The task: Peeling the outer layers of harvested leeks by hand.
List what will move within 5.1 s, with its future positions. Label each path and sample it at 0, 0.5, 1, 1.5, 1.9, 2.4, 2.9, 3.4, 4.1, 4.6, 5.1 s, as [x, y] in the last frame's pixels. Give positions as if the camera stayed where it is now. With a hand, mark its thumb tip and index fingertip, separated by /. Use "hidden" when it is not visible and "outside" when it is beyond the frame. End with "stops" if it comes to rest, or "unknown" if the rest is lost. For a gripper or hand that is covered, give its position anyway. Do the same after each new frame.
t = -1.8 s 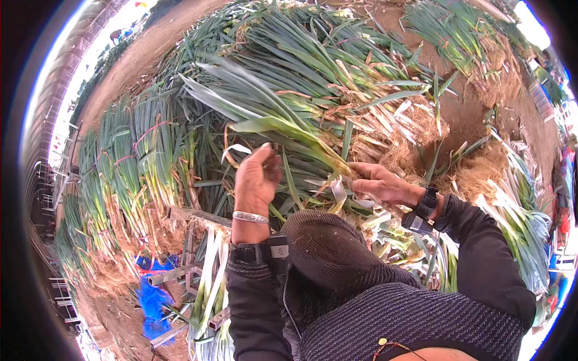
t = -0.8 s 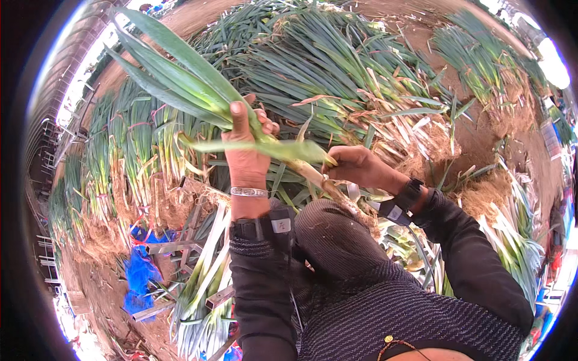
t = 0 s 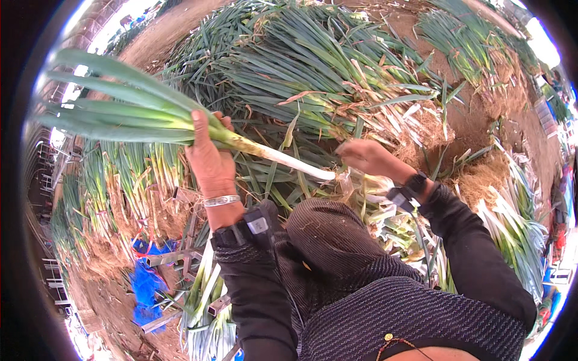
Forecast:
long leek with green leaves: [212, 134] [261, 119] [251, 129] [210, 142] [188, 155] [179, 155] [213, 142] [236, 126] [198, 159] [186, 163] [184, 168]
left hand: [193, 113]/[198, 107] [254, 125]/[238, 110] [238, 110]/[240, 101] [197, 113]/[198, 114] [154, 132]/[162, 131] [138, 146]/[146, 143] [197, 119]/[198, 128] [239, 120]/[233, 114] [161, 153]/[176, 144] [132, 181]/[144, 168] [134, 180]/[147, 171]
right hand: [347, 163]/[341, 154] [276, 142]/[274, 124] [285, 149]/[278, 135] [316, 163]/[308, 159] [360, 180]/[360, 172] [396, 188]/[394, 167] [268, 159]/[259, 125] [254, 135]/[256, 117] [339, 149]/[340, 151] [332, 132]/[334, 110] [286, 143]/[290, 133]

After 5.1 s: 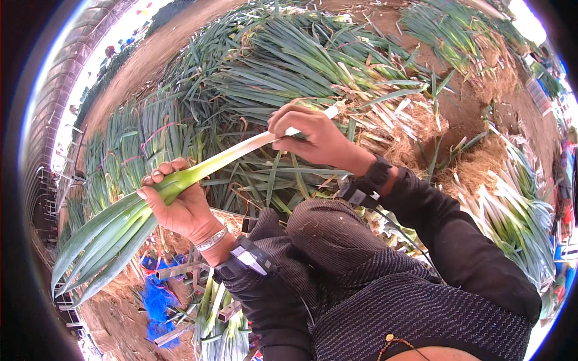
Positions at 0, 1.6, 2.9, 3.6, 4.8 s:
long leek with green leaves: [185, 178] [211, 297] hidden hidden hidden
long leek with roots: hidden hidden [281, 164] [244, 137] [215, 145]
left hand: [140, 192]/[152, 183] [218, 323]/[203, 314] [267, 147]/[268, 150] [251, 131]/[241, 118] [218, 133]/[201, 128]
right hand: [278, 147]/[280, 138] [367, 169]/[369, 169] [381, 224]/[371, 209] [283, 151]/[276, 142] [324, 159]/[317, 141]

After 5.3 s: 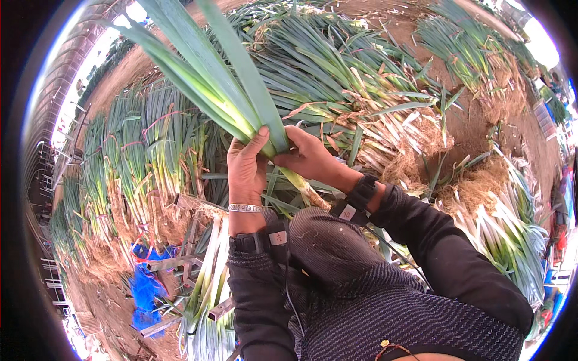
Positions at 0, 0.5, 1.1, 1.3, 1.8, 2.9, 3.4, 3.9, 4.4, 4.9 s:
long leek with roots: [257, 137] [238, 137] [222, 142] [228, 140] [224, 142] [215, 145] [210, 151] [210, 150] [209, 148] [224, 139]
left hand: [264, 128]/[257, 116] [245, 128]/[238, 122] [228, 130]/[216, 124] [233, 127]/[222, 121] [234, 130]/[220, 124] [222, 128]/[206, 128] [208, 133]/[198, 133] [206, 132]/[199, 130] [205, 132]/[199, 129] [231, 131]/[211, 121]
right hand: [278, 160]/[276, 134] [305, 175]/[301, 161] [353, 186]/[346, 167] [288, 173]/[276, 142] [269, 172]/[265, 158] [259, 167]/[259, 158] [258, 167]/[251, 153] [259, 162]/[251, 150] [259, 160]/[256, 152] [277, 175]/[275, 164]

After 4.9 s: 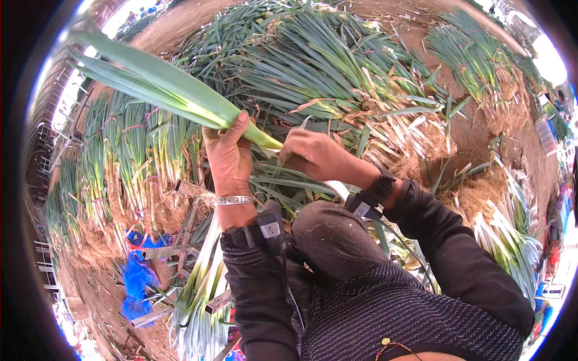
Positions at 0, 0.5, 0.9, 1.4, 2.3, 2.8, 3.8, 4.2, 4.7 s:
long leek with roots: [237, 125] [235, 126] [221, 136] [198, 150] [177, 172] [240, 130] hidden hidden hidden
left hand: [246, 116]/[225, 105] [254, 112]/[224, 102] [226, 114]/[205, 112] [176, 122]/[171, 129] [127, 158]/[132, 160] [195, 113]/[221, 98] [327, 139]/[320, 124] [298, 128]/[300, 123] [299, 130]/[299, 126]
right hand: [289, 166]/[288, 154] [282, 150]/[283, 139] [290, 162]/[293, 155] [345, 183]/[341, 161] [406, 201]/[408, 179] [339, 182]/[342, 171] [479, 199]/[476, 199] [353, 188]/[357, 177] [328, 218]/[322, 198]

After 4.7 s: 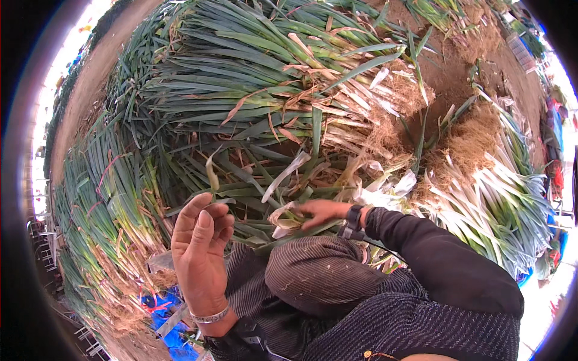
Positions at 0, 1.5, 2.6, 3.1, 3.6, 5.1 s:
thick leek with broad leaves: hidden [308, 188] [162, 241] [148, 254] [150, 264] [138, 235]
left hand: [201, 214]/[204, 197] [214, 201]/[215, 189] [134, 252]/[136, 211] [96, 270]/[101, 221] [97, 285]/[99, 247] [135, 239]/[127, 209]
right hand: [304, 229]/[292, 206] [348, 218]/[340, 201] [238, 233]/[225, 216] [276, 220]/[268, 213] [358, 178]/[353, 166] [186, 246]/[162, 221]

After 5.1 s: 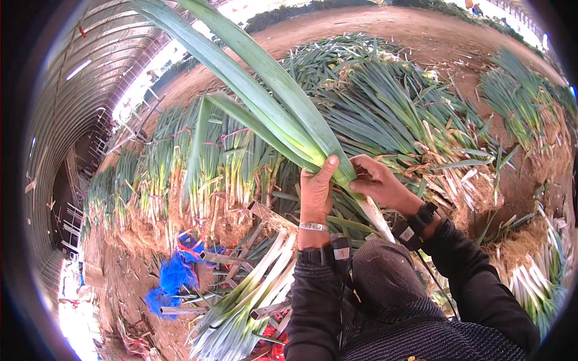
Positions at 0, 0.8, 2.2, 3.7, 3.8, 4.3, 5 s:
thick leek with broad leaves: [325, 162] [326, 164] [308, 171] [282, 199] [283, 198] [290, 190] [300, 186]
left hand: [334, 158]/[326, 146] [334, 153]/[327, 151] [309, 154]/[308, 152] [227, 174]/[242, 170] [237, 170]/[248, 164] [243, 164]/[254, 158] [259, 161]/[268, 159]
right hand: [351, 187]/[346, 167] [341, 191]/[341, 168] [384, 200]/[378, 194] [402, 223]/[395, 210] [404, 226]/[399, 219] [404, 216]/[404, 213] [392, 198]/[389, 203]

